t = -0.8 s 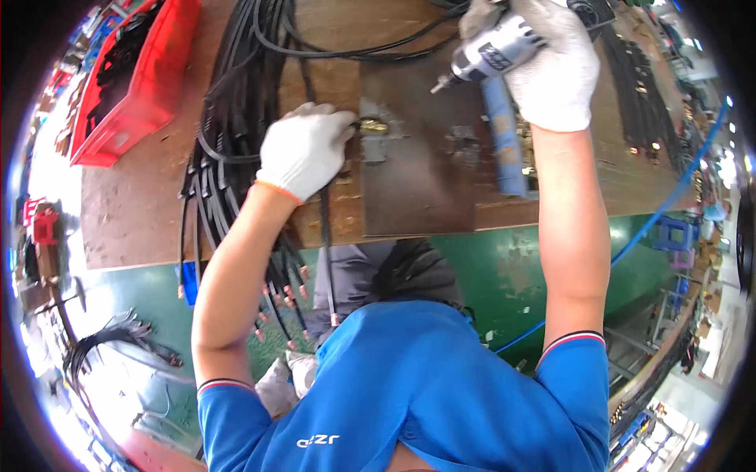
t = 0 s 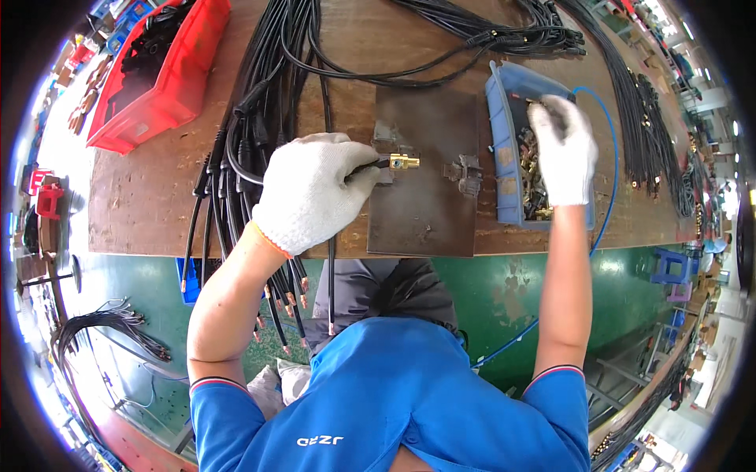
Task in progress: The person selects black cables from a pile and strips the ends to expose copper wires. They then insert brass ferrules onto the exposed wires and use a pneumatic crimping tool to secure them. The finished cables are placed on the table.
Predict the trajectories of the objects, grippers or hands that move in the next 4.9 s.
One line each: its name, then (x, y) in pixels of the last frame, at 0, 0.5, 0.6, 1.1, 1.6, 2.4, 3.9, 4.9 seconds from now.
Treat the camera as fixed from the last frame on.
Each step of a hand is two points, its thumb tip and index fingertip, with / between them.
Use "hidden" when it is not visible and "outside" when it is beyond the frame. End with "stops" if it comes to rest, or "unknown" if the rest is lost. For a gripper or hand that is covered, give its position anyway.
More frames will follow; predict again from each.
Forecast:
black cable with brass terminal: (360, 169) (394, 172) (397, 175) (364, 158) (373, 172) (405, 225) (419, 230) (372, 117)
left hand: (372, 173)/(369, 159) (381, 186)/(385, 168) (381, 188)/(384, 171) (267, 105)/(256, 97) (295, 111)/(299, 90) (377, 251)/(385, 204) (397, 246)/(412, 212) (331, 43)/(389, 50)
right hand: (536, 110)/(546, 98) (423, 161)/(409, 163) (425, 161)/(409, 164) (463, 134)/(444, 135) (477, 172)/(463, 164) (450, 242)/(448, 221) (453, 242)/(458, 230) (421, 108)/(394, 112)

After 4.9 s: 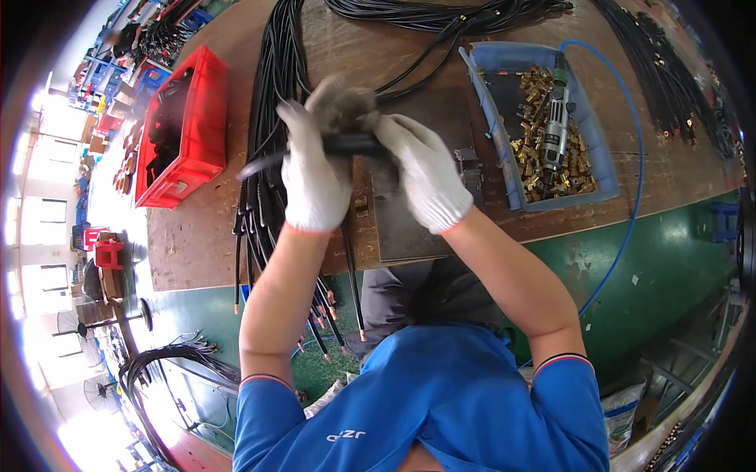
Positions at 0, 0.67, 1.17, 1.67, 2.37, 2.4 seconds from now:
black cable with brass terminal: (343, 144) (330, 83) (309, 103) (309, 187) hidden hidden
left hand: (279, 99)/(341, 79) (379, 90)/(390, 94) (346, 77)/(359, 89) (326, 134)/(378, 141) (212, 211)/(257, 185) (203, 216)/(244, 188)
right hand: (386, 121)/(365, 132) (370, 79)/(359, 85) (382, 72)/(378, 80) (363, 213)/(368, 169) (375, 266)/(382, 260) (365, 304)/(379, 298)

